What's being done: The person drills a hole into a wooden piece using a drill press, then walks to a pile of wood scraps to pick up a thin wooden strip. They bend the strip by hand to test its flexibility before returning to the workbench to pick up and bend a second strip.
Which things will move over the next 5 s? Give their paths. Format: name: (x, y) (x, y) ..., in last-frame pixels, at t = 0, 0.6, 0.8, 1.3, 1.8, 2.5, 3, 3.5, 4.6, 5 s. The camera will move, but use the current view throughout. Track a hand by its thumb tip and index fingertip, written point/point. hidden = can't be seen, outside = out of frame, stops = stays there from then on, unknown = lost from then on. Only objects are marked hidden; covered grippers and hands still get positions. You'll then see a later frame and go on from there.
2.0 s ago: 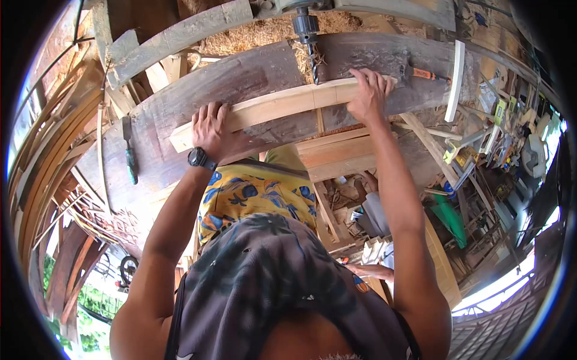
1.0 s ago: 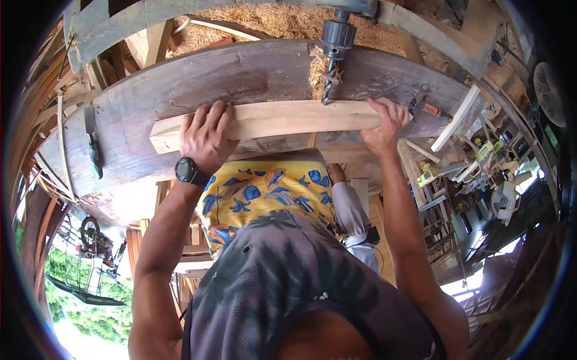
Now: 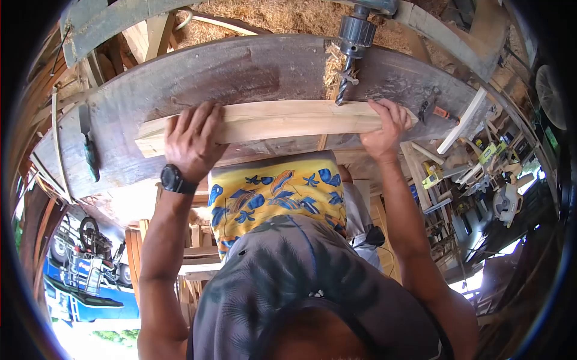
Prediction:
pale squared wooden block: (279, 120) (268, 121) (262, 120) (277, 116) (284, 117) (279, 149) (275, 143) (250, 152) (234, 139) (235, 141)
left hand: (217, 131)/(218, 102) (215, 132)/(214, 105) (215, 138)/(214, 106) (233, 129)/(237, 97) (225, 127)/(227, 98) (225, 163)/(221, 139) (220, 156)/(205, 137) (200, 166)/(183, 153) (194, 224)/(167, 225) (213, 259)/(198, 251)
right hand: (369, 121)/(370, 101) (360, 121)/(365, 100) (361, 122)/(365, 100) (372, 122)/(380, 101) (371, 122)/(375, 102) (354, 149)/(367, 123) (349, 140)/(362, 117) (334, 141)/(339, 121) (319, 149)/(324, 129) (323, 149)/(326, 129)

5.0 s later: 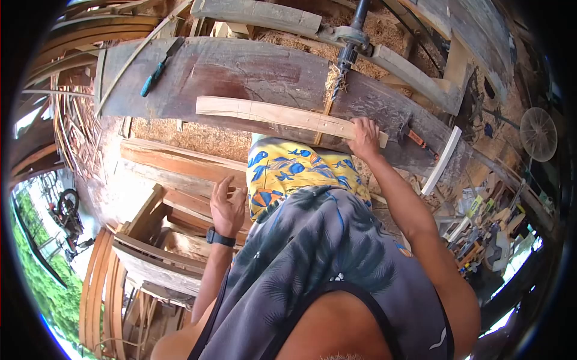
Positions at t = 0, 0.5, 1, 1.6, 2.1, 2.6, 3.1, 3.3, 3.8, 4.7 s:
pale squared wooden block: (293, 117) (295, 117) (302, 114) (310, 104) (307, 96) (300, 99) (294, 100) stops
left hand: (244, 188)/(234, 176) (253, 177)/(251, 170) (295, 126)/(303, 101) (301, 110)/(305, 88) (335, 123)/(325, 112) (338, 106)/(337, 113) (337, 102)/(337, 110) (336, 105)/(335, 110) (336, 101)/(334, 105) (336, 103)/(336, 110)
right hand: (348, 136)/(353, 118) (351, 139)/(355, 121) (350, 139)/(354, 119) (359, 123)/(363, 107) (359, 116)/(366, 92) (364, 13)/(363, 19) outside/(354, 3) (350, 6)/(355, 12) outside (352, 10)/(365, 11)

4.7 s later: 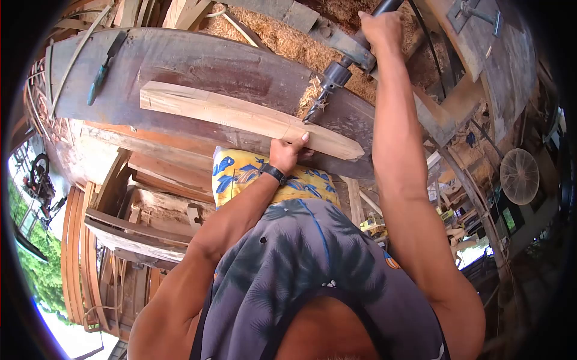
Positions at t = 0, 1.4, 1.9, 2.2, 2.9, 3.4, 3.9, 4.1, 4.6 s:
pale squared wooden block: (252, 116) (249, 117) (241, 114) (241, 113) (243, 113) (257, 120) (258, 123) (255, 135) (256, 144)
left hand: (306, 130)/(306, 132) (306, 133)/(303, 133) (305, 132)/(305, 136) (305, 131)/(306, 135) (306, 132)/(306, 136) (307, 135)/(309, 143) (206, 126)/(210, 103) (201, 136)/(205, 119) (206, 143)/(207, 127)
right hand: (368, 11)/(387, 16) (370, 6)/(378, 6) (363, 6)/(391, 10) outside outside (368, 134)/(385, 129) (353, 143)/(362, 137) (352, 154)/(352, 150) (359, 165)/(360, 161)

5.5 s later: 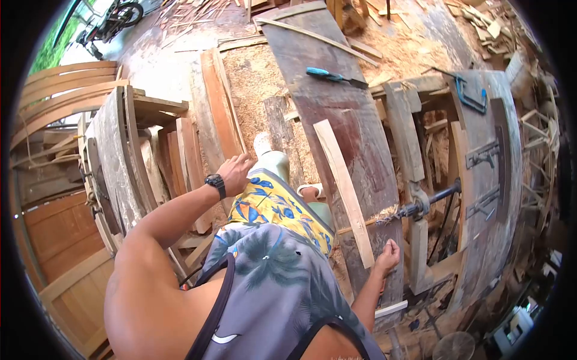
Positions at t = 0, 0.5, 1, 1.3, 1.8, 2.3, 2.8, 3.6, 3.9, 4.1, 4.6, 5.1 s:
wide dark workbench board: (356, 162) (356, 162) (356, 162) (356, 162) (356, 162) (356, 162) (356, 162) (336, 123) (334, 112) (332, 108) (315, 74) (314, 40)
thin pale wooden strip: hidden hidden hidden hidden hidden hidden hidden (297, 120) (279, 130) (256, 133) (227, 86) (288, 48)
short flat wooden slat: hidden hidden hidden hidden hidden hidden hidden hidden (277, 119) (255, 123) (227, 75) (285, 30)
left hand: (247, 175)/(249, 164) (182, 170)/(179, 167) (169, 144)/(169, 145) (175, 127)/(176, 129) (177, 53)/(178, 55) (223, 5)/(227, 5) outside/(270, 5) (288, 17)/(289, 24) (288, 16)/(289, 24) (289, 18)/(289, 26) (281, 21)/(275, 23) (283, 28)/(294, 26)
right hand: (389, 239)/(390, 238) (335, 103)/(338, 101) (274, 34)/(279, 32) (280, 30)/(287, 28) (279, 44)/(289, 49) (245, 101)/(245, 105) (218, 89)/(222, 92) (295, 120)/(300, 126) (247, 132)/(251, 140) (212, 129)/(217, 137) (184, 66)/(191, 72) (243, 41)/(249, 48)

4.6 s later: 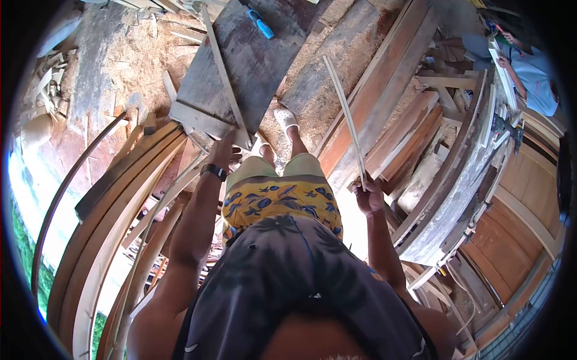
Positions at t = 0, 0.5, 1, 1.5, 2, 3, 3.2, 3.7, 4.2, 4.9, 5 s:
wide dark workbench board: (279, 18) outside stops
long thin wooden strip: (225, 76) (219, 60) (220, 53) (225, 59) (226, 59) (230, 64) (231, 64) (218, 62) (218, 80) (211, 87) (204, 93)
thin pale wooden strip: (347, 112) (260, 84) (253, 62) (234, 69) (261, 59) (266, 76) (264, 75) (267, 80) (236, 79) (208, 77) (203, 74)
short flat wooden slat: (343, 114) (250, 91) (242, 70) (235, 78) (235, 73) (250, 80) (251, 80) (230, 66) stops
left hand: (231, 127)/(236, 137) (241, 109)/(227, 105) (255, 101)/(242, 89) (248, 97)/(231, 76) (254, 72)/(224, 65) (258, 73)/(232, 61) (258, 73)/(233, 61) (240, 82)/(222, 70) (220, 94)/(230, 88) (216, 109)/(224, 112) (205, 114)/(214, 116)
right hand: (364, 179)/(361, 167) (292, 137)/(292, 127) (277, 114)/(280, 105) (274, 113)/(275, 105) (288, 110)/(291, 103) (294, 125)/(295, 119) (293, 124)/(292, 118) (292, 130)/(288, 126) (268, 127)/(263, 121) (237, 115)/(237, 112) (235, 108)/(238, 109)

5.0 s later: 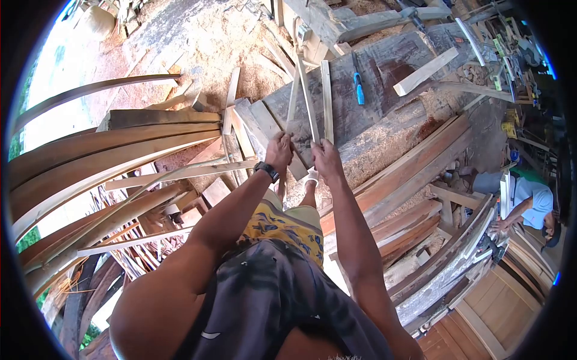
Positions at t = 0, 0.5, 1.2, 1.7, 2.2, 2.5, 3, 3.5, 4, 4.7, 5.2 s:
long thin wooden strip: (291, 112) (246, 109) (222, 104) (321, 78) (377, 100) (370, 106) (342, 138) (335, 138) (334, 154) (391, 155) (407, 162)
thin pale wooden strip: (307, 99) (286, 75) (296, 37) (369, 59) (379, 66) (367, 70) (329, 107) (321, 104) (325, 131) (393, 176) (411, 180)
left hand: (288, 130)/(292, 136) (244, 121)/(251, 127) (223, 129)/(233, 133) (317, 113)/(326, 109) (378, 129)/(381, 125) (368, 129)/(370, 128) (320, 80)/(326, 81) (315, 86)/(318, 91) (311, 92)/(316, 99) (285, 151)/(290, 154) (295, 164)/(287, 165)
right hand: (315, 142)/(315, 143) (325, 119)/(326, 116) (303, 119)/(303, 123) (364, 125)/(357, 118) (383, 136)/(372, 125) (375, 149)/(362, 144) (360, 178)/(351, 174) (353, 184)/(346, 170) (357, 187)/(341, 186) (398, 204)/(392, 204) (417, 196)/(413, 196)

